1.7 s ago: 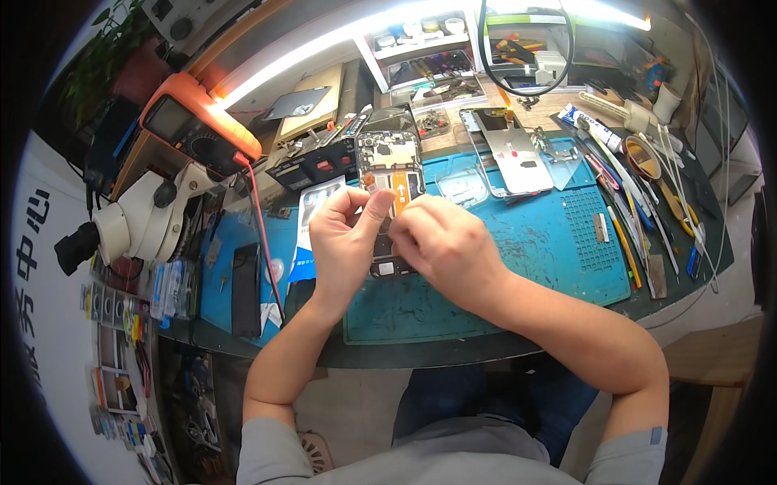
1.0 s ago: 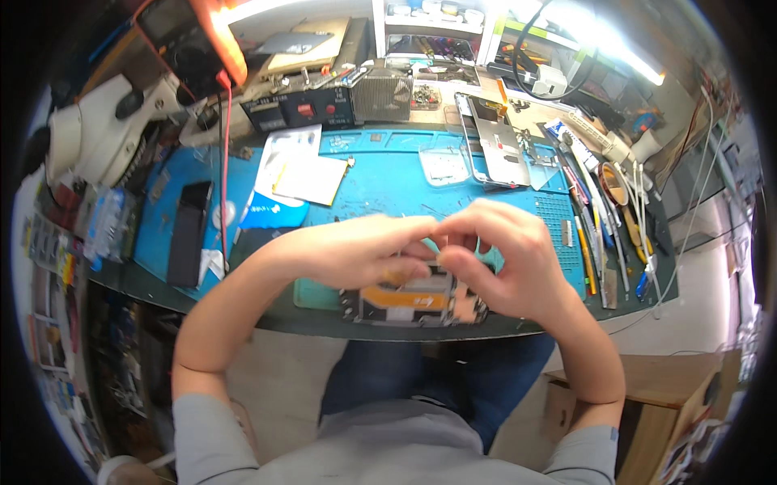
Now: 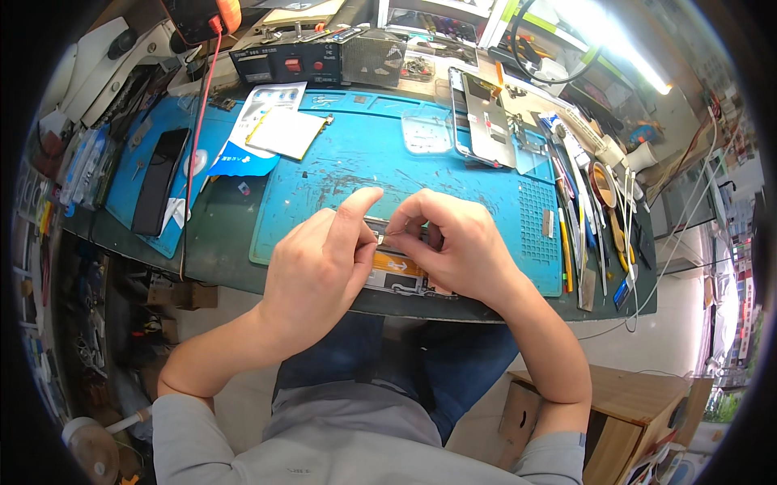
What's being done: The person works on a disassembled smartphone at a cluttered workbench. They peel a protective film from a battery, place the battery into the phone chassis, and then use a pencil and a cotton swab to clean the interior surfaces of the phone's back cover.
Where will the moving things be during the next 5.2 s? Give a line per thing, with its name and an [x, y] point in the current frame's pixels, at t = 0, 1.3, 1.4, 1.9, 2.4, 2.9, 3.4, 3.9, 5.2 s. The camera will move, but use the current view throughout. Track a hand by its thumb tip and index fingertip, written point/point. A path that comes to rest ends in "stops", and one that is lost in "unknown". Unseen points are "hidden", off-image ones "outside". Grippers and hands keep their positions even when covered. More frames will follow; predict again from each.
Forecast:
phone chassis frame: [398, 264] [395, 261] [393, 262] [392, 262] [393, 262] [390, 263] [384, 261] [382, 260] [377, 256]
left hand: [363, 246]/[379, 194] [363, 245]/[373, 181] [365, 244]/[374, 179] [362, 238]/[369, 180] [363, 242]/[360, 196] [360, 238]/[353, 198] [343, 235]/[347, 200] [365, 252]/[370, 192] [345, 234]/[355, 196]
right hand: [397, 243]/[402, 227] [412, 259]/[401, 248] [411, 258]/[401, 246] [418, 262]/[393, 244] [410, 262]/[401, 252] [406, 262]/[409, 260] [405, 260]/[412, 261] [404, 260]/[408, 257] [406, 259]/[399, 249]

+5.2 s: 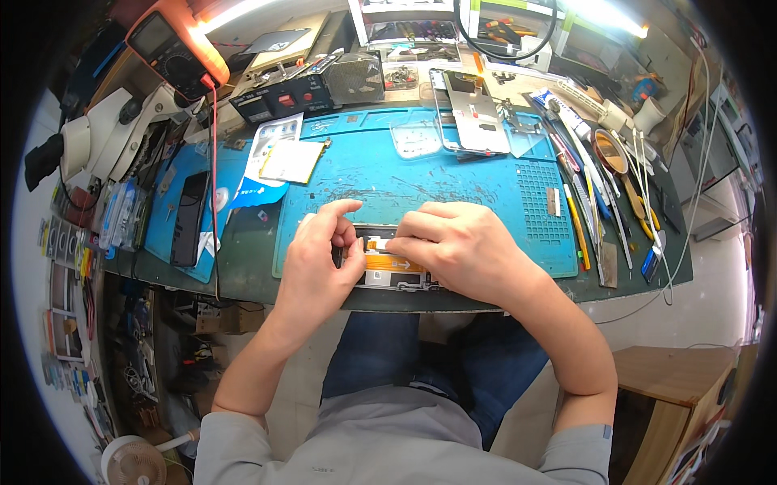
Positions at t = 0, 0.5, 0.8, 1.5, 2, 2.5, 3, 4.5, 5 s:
phone chassis frame: [386, 259] [381, 259] [382, 256] [426, 202] [361, 95] [360, 159] [351, 192] stops
phone display panel with orange flex cable: hidden hidden hidden [423, 195] [362, 94] [360, 158] [353, 192] stops
slim metal hand tool: hidden hidden hidden hidden hidden hidden [578, 200] [578, 197] [591, 172]
left hand: [356, 243]/[359, 208] [346, 252]/[357, 234] [323, 254]/[340, 233] [367, 250]/[392, 201] [317, 113]/[376, 112] [314, 140]/[330, 133] [307, 135]/[316, 137] [314, 137]/[323, 131] [318, 138]/[329, 132]
right hand: [414, 259]/[406, 251] [415, 260]/[404, 250] [419, 250]/[400, 238] [516, 168]/[507, 144] [596, 159]/[598, 156] [549, 195]/[552, 185] [479, 224]/[476, 212] [590, 235]/[600, 239] [605, 198]/[617, 200]

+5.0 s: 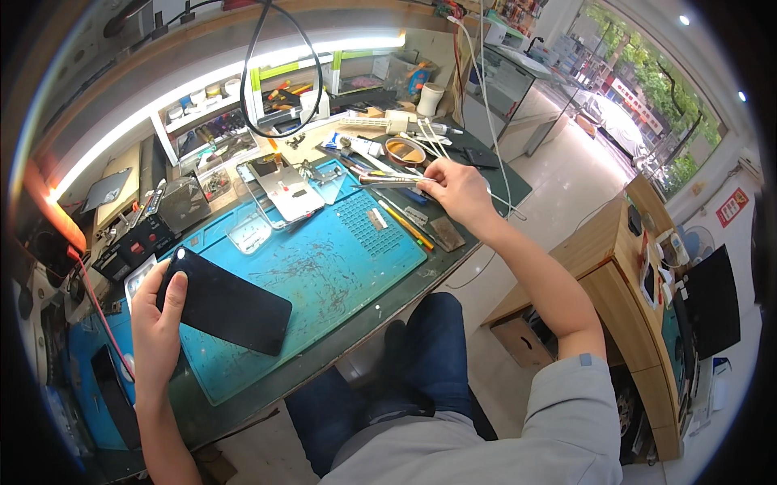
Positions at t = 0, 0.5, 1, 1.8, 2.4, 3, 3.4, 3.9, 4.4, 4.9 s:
phone chassis frame: [226, 302] [226, 305] [228, 303] [217, 299] [216, 300] [215, 300] [215, 300] [214, 299] [216, 301] [210, 294]
phone display panel with orange flex cable: [227, 301] [226, 303] [229, 301] [217, 298] [216, 299] [215, 299] [215, 300] [214, 299] [216, 301] [207, 296]
double-edge razor blade: hidden hidden hidden [246, 254] [249, 263] [251, 265] [252, 266] [244, 267] [234, 265] [236, 281]
left hand: [180, 273]/[183, 263] [180, 275]/[184, 263] [193, 283]/[187, 260] [193, 297]/[172, 267] [194, 300]/[173, 263] [194, 299]/[174, 265] [195, 300]/[174, 266] [196, 300]/[175, 266] [198, 305]/[174, 267] [205, 305]/[162, 249]
right hand: [418, 188]/[428, 182] [417, 222]/[429, 215] [399, 205]/[400, 198] [260, 259]/[259, 254] [262, 277]/[270, 271] unknown

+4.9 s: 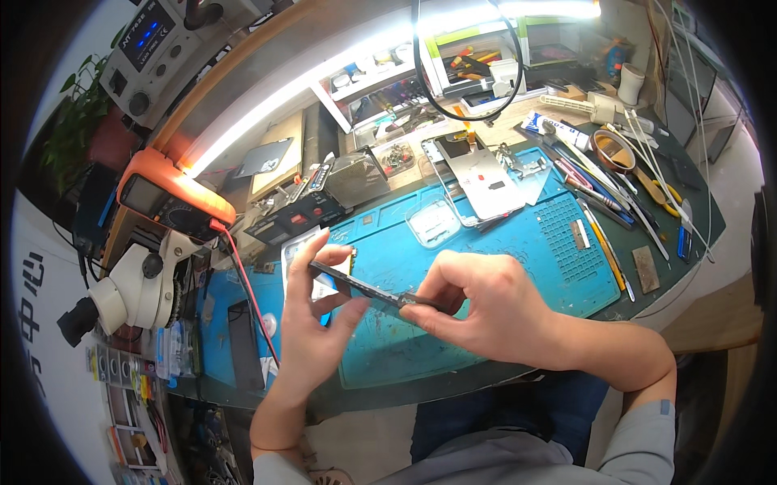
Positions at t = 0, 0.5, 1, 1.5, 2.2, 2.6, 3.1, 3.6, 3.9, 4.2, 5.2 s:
phone chassis frame: [374, 292] [366, 293] [362, 294] [377, 299] [351, 285] [352, 280] [357, 288] [378, 289] [379, 282] [383, 282] [421, 251]
phone display panel with orange flex cable: [370, 293] [361, 294] [352, 302] hidden hidden hidden hidden [363, 296] [364, 290] [368, 289] [362, 281]
double-edge razor blade: [407, 299] [398, 310] [449, 299] [492, 289] stops
left hand: [366, 299]/[324, 233] [372, 308]/[315, 224] [367, 315]/[329, 238] [358, 320]/[319, 235] [343, 320]/[301, 242] [337, 313]/[295, 232] [356, 321]/[314, 238] [384, 337]/[319, 269] [383, 335]/[318, 259] [381, 336]/[319, 243] [391, 324]/[308, 222]
right hand: [412, 315]/[433, 307] [404, 322]/[428, 313] [399, 326]/[418, 317] [412, 363]/[417, 279] [370, 338]/[359, 247] [378, 320]/[359, 249] [377, 326]/[356, 234] [400, 336]/[346, 240] [400, 333]/[347, 239] [405, 334]/[345, 243] [427, 322]/[374, 220]

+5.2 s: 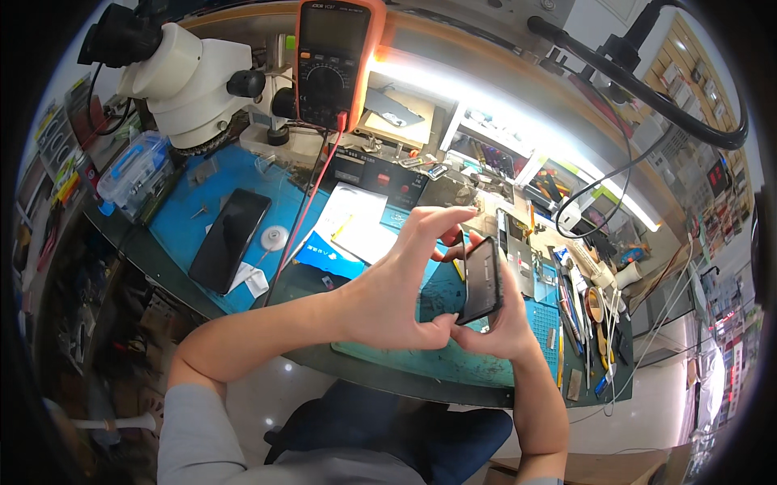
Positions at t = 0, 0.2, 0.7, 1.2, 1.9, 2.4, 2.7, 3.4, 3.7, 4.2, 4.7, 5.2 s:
phone chassis frame: [482, 280] [487, 278] [519, 268] [518, 317] [442, 342] [442, 342] [442, 342] [442, 342] [442, 342] [442, 342] [445, 345] [424, 362]
phone display panel with orange flex cable: [463, 274] [456, 265] [405, 230] [405, 215] [450, 264] [468, 294] [552, 321] [471, 299] [563, 285] [601, 304] stops
left hand: [439, 317]/[471, 207] [431, 307]/[458, 195] [374, 246]/[365, 112] [355, 182]/[363, 117] [408, 277]/[423, 150] [421, 309]/[449, 179] [437, 294]/[429, 188] [402, 427]/[400, 424] outside/[433, 479] outside [409, 366]/[453, 317] [382, 371]/[433, 326]
right hand: [448, 331]/[470, 236] [456, 326]/[482, 231] [518, 300]/[551, 217] [514, 348]/[576, 288] [469, 372]/[512, 330] [502, 340]/[496, 318] [568, 368]/[561, 354] [532, 332]/[521, 313] [584, 327]/[583, 325] [606, 331]/[606, 322] [551, 350]/[554, 342] [492, 318]/[487, 319]

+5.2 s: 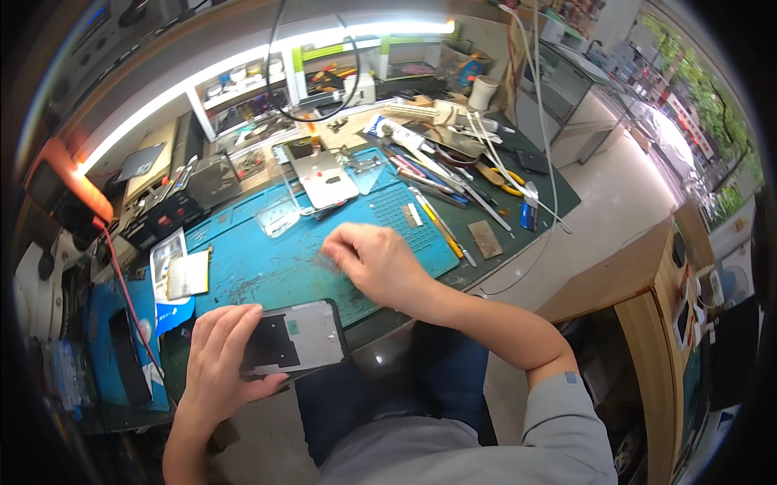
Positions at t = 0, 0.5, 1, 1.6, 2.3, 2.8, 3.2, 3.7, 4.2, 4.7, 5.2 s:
phone chassis frame: [289, 339] [313, 301] [307, 303] [307, 303] [307, 303] [307, 303] [307, 303] [316, 301] [315, 319] stops
double-edge razor blade: [325, 261] [369, 221] stops
gold-handled craft knife: [438, 226] [438, 226] [438, 226] [438, 226] [438, 226] [435, 223] [448, 209] [457, 256] [384, 306] [378, 303] [371, 302]
left hand: [273, 370]/[257, 309] [298, 338]/[288, 274] [234, 327]/[226, 299] [225, 328]/[213, 295] [230, 327]/[217, 293] [236, 323]/[224, 290] [248, 327]/[228, 290] [312, 345]/[311, 292] [329, 367]/[313, 302] [331, 374]/[315, 303] [333, 373]/[315, 304]
right hand: [326, 249]/[330, 251] [459, 195]/[466, 189] [481, 166]/[485, 166] [490, 218]/[502, 220] [491, 203]/[495, 199] [454, 243]/[469, 242] [484, 224]/[488, 220] [436, 266]/[436, 259] [386, 318]/[370, 296] [391, 315]/[371, 296] [382, 314]/[364, 294]

